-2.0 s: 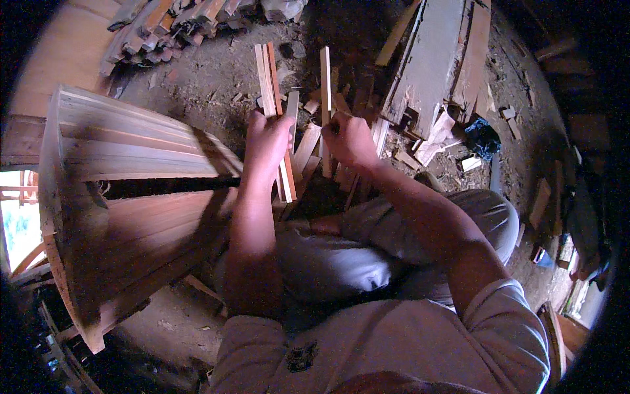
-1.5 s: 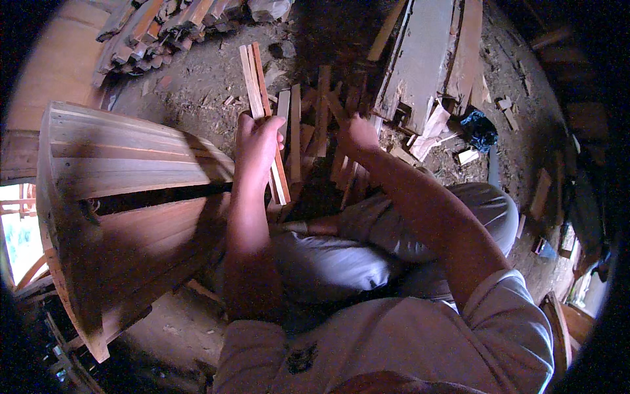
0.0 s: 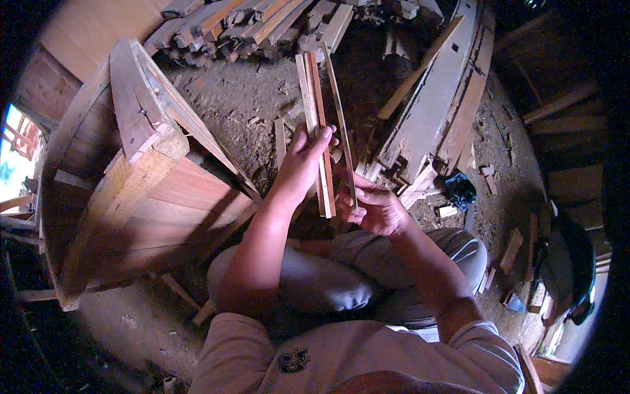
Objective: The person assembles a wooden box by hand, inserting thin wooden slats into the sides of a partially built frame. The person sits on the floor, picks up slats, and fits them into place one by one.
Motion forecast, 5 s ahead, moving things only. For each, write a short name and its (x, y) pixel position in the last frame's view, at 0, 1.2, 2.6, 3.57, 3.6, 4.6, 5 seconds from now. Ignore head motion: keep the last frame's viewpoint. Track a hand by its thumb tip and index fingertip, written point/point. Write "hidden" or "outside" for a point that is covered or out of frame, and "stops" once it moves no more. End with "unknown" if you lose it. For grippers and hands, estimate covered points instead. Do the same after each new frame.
bundle of pale and reddish slats: (317, 133) (291, 135) (291, 142) stops
tan wooden slat: (341, 123) (316, 137) (353, 175) (319, 196) stops
brown wooden slat: hidden hidden hidden (361, 176) (360, 176) (358, 165) (374, 164)
left hand: (326, 130)/(330, 125) (308, 132)/(297, 127) (307, 137)/(301, 139) (311, 137)/(302, 138) stops
right hand: (359, 190)/(336, 171) (332, 191)/(328, 187) (350, 171)/(333, 162) (330, 188)/(344, 193) (331, 187)/(344, 193) (351, 195)/(356, 196) (328, 204)/(338, 206)

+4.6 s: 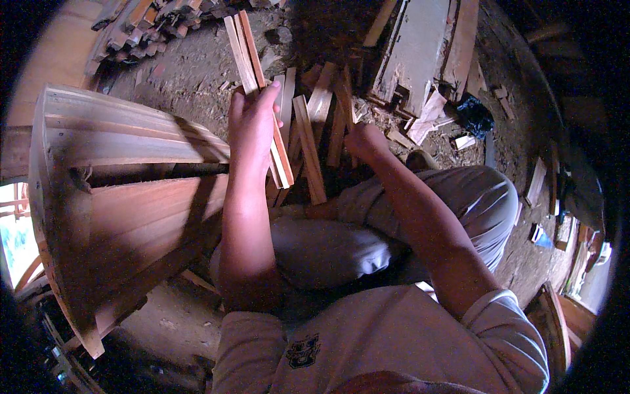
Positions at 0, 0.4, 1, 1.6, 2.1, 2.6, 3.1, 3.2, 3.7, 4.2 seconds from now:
bundle of pale and reddish slats: (259, 98) (261, 99) (265, 96) (299, 92) (304, 101) (311, 99) (318, 77) (341, 63) (408, 35) (404, 30)
brown wooden slat: (346, 106) (364, 103) stops
pale wooden slat: hidden (340, 119) (345, 110) (312, 91) hidden hidden hidden hidden hidden hidden
left hand: (276, 84)/(269, 91) (279, 83)/(272, 90) (284, 83)/(277, 89) (291, 77)/(312, 72) (313, 86)/(311, 89) (321, 89)/(319, 89) (326, 87)/(333, 85) (331, 89)/(326, 88) (309, 141)/(297, 137) (260, 138)/(252, 135)
right hand: (352, 138)/(358, 138) (328, 154)/(340, 152) (337, 137)/(340, 144) (352, 157)/(349, 151) (334, 153)/(330, 138) (339, 149)/(331, 132) (356, 150)/(351, 134) (380, 126)/(376, 114) (432, 70)/(429, 55) (431, 52)/(445, 28)

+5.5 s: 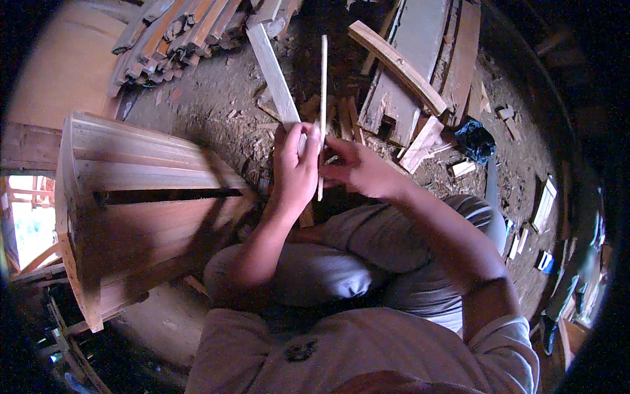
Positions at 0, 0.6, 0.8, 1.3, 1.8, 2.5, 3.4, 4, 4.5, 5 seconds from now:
tan wooden slat: (323, 118) (303, 110) (306, 105) (347, 113) (340, 105) (352, 93) (386, 85) (392, 96) stops
greyish wooden slat: (280, 94) (317, 107) (327, 102) (349, 112) (334, 106) (305, 109) hidden hidden hidden hidden
smooth wooden slat: (279, 142) (279, 142) (279, 142) (286, 137) (285, 102) (302, 109) hidden hidden hidden hidden
bundle of pale slats: hidden hidden hidden hidden hidden hidden (289, 146) (304, 128) (333, 106) (316, 132)
left hand: (316, 133)/(313, 135) (329, 142)/(326, 130) (330, 140)/(329, 127) (291, 152)/(278, 150) (285, 125)/(297, 121) (331, 153)/(332, 134) (308, 168)/(290, 164) (319, 136)/(316, 140) (286, 133)/(288, 116) (321, 137)/(325, 132)
right hand: (322, 174)/(314, 152) (330, 168)/(322, 137) (330, 170)/(323, 146) (343, 146)/(343, 151) (339, 151)/(343, 150) (337, 135)/(343, 134) (396, 113)/(399, 99) (320, 175)/(320, 146) (347, 139)/(337, 129) (329, 179)/(327, 152)

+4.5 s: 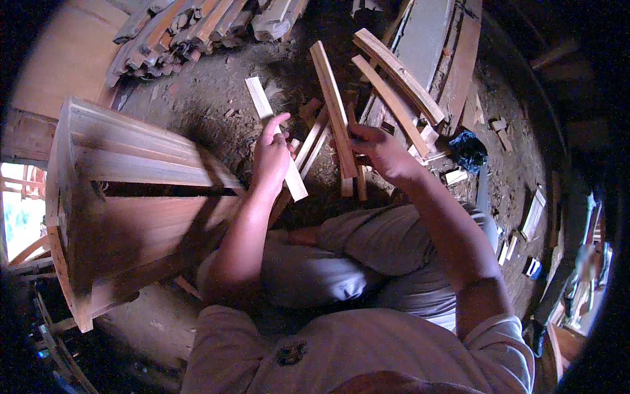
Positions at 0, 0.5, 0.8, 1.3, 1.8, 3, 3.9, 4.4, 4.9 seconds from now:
bundle of pale slats: (335, 110) (316, 136) (315, 140) (316, 140) (271, 149) (281, 160) (225, 98) (308, 112) (272, 130)
wide rough-sawn slat: hidden hidden hidden hidden (313, 144) (313, 144) (275, 73) (365, 106) (388, 92)
pointed pale wood strip: hidden hidden hidden hidden hidden hidden (249, 141) (303, 141) hidden
left hand: (285, 135)/(288, 118) (321, 141)/(324, 136) (315, 140)/(324, 140) (317, 139)/(320, 136) (284, 144)/(274, 149) (296, 179)/(281, 167) (250, 106)/(234, 113) (322, 137)/(303, 129) (268, 137)/(269, 134)
right hand: (347, 144)/(337, 133) (326, 182)/(325, 156) (325, 183)/(321, 151) (328, 181)/(322, 152) (408, 124)/(398, 101) (379, 130)/(384, 107) (347, 152)/(352, 135) (372, 115)/(364, 108) (395, 114)/(388, 96)

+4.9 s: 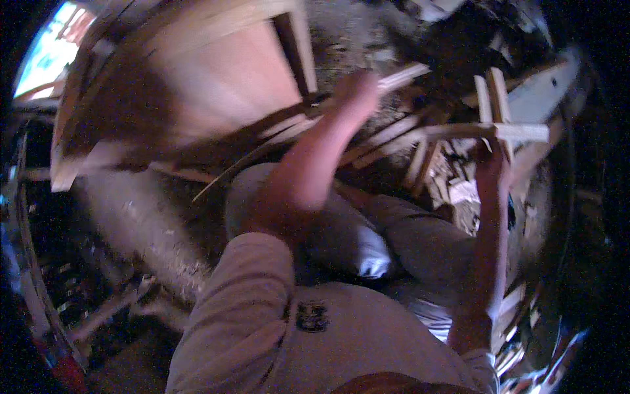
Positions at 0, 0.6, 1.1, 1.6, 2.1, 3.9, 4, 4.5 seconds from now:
bundle of pale slats: (379, 89) (371, 134) (391, 103) (383, 65) (533, 143) (433, 134) (431, 134) (415, 108)
wide rough-sawn slat: (482, 131) (513, 143) (520, 149) (516, 141) (588, 219) (433, 136) (432, 136) hidden
pointed pale wood strip: hidden hidden (395, 121) (408, 94) (539, 178) (488, 235) stops
light brown wooden slat: (415, 164) (415, 164) (415, 164) (415, 164) (415, 164) (415, 164) (415, 164) (425, 143)
left hand: (372, 92)/(373, 90) (369, 138)/(368, 130) (385, 118)/(381, 107) (393, 85)/(383, 82) (518, 160)/(517, 155) (441, 125)/(441, 129) (440, 123)/(439, 127) (423, 98)/(418, 102)
right hand: (482, 152)/(486, 136) (528, 147)/(514, 147) (532, 155)/(520, 153) (523, 149)/(511, 151) (574, 201)/(567, 186) (442, 143)/(449, 115) (442, 143)/(449, 119) (401, 181)/(411, 176)

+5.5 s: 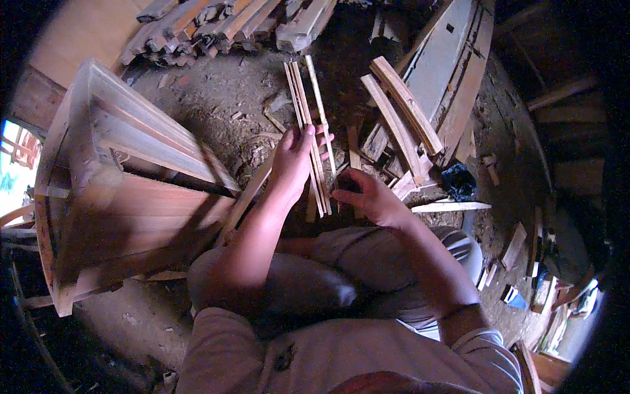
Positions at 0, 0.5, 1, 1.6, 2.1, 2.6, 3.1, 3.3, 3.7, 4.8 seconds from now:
bundle of pale slats: (307, 138) (301, 136) (277, 131) (269, 153) (268, 148) (268, 146) (273, 147) (276, 146) (268, 145) (239, 137)
light brown wooden slat: (322, 118) (314, 137) (282, 131) (309, 122) (335, 126) (345, 122) (391, 108) (394, 113) (395, 113) (395, 123)
left hand: (310, 126)/(318, 124) (298, 123)/(314, 119) (273, 134)/(282, 126) (256, 133)/(271, 131) (255, 130)/(271, 125) (256, 129)/(272, 123) (261, 128)/(276, 124) (265, 128)/(278, 124) (254, 126)/(269, 120) (225, 117)/(230, 115)
right hand: (336, 194)/(337, 183) (339, 188)/(336, 180) (312, 189)/(318, 173) (338, 171)/(333, 168) (357, 164)/(346, 156) (375, 154)/(376, 142) (410, 149)/(413, 132) (413, 148)/(416, 133) (405, 152)/(419, 139) (343, 198)/(344, 192)

